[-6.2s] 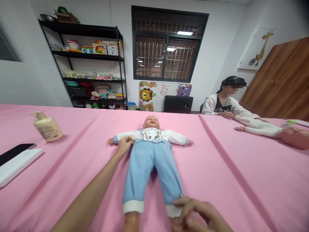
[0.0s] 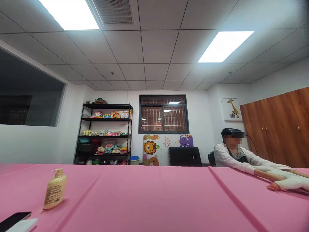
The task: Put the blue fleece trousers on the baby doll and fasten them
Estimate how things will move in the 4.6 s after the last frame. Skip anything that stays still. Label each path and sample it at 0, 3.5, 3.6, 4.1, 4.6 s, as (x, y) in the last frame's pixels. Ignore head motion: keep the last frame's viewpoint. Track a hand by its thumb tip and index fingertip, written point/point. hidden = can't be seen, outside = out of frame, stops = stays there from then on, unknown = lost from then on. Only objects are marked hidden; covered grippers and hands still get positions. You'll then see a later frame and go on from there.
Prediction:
baby doll in white top: hidden outside outside outside (160, 203)

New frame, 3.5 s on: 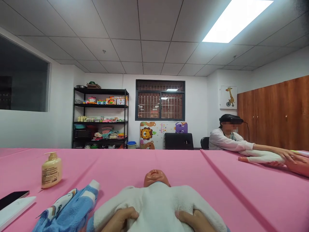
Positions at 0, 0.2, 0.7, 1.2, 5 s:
baby doll in white top: (157, 219) (155, 214) (157, 203) (153, 179) (155, 177)
left hand: (137, 212)/(140, 210) (141, 205)/(143, 202) (144, 194)/(141, 204) (140, 175)/(138, 182) unknown

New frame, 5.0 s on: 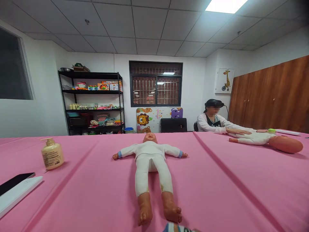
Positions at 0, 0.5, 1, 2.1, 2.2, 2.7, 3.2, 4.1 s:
blue fleece trousers: hidden (144, 218) (145, 208) (156, 192) (156, 191) (150, 195) (152, 192) (153, 186)

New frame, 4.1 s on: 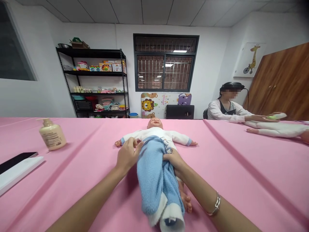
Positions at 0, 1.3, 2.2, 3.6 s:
blue fleece trousers: (157, 177) (154, 168) (156, 170) (159, 165)
left hand: (142, 142)/(138, 146) (146, 145)/(146, 149) (141, 142)/(140, 149) (152, 161)/(155, 158)
right hand: (159, 159)/(157, 149) (161, 158)/(159, 147) (157, 159)/(155, 145) (170, 144)/(170, 138)

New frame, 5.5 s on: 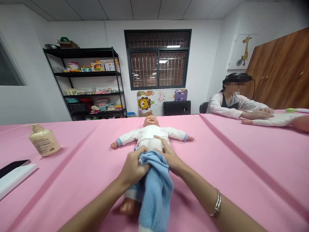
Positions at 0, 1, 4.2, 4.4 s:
baby doll in white top: (153, 144) hidden (152, 151) (153, 150)
blue fleece trousers: (154, 184) (157, 174) (158, 177) (160, 174)
left hand: (148, 161)/(149, 161) (152, 156)/(147, 160) (135, 143)/(137, 144) (134, 141)/(133, 141)

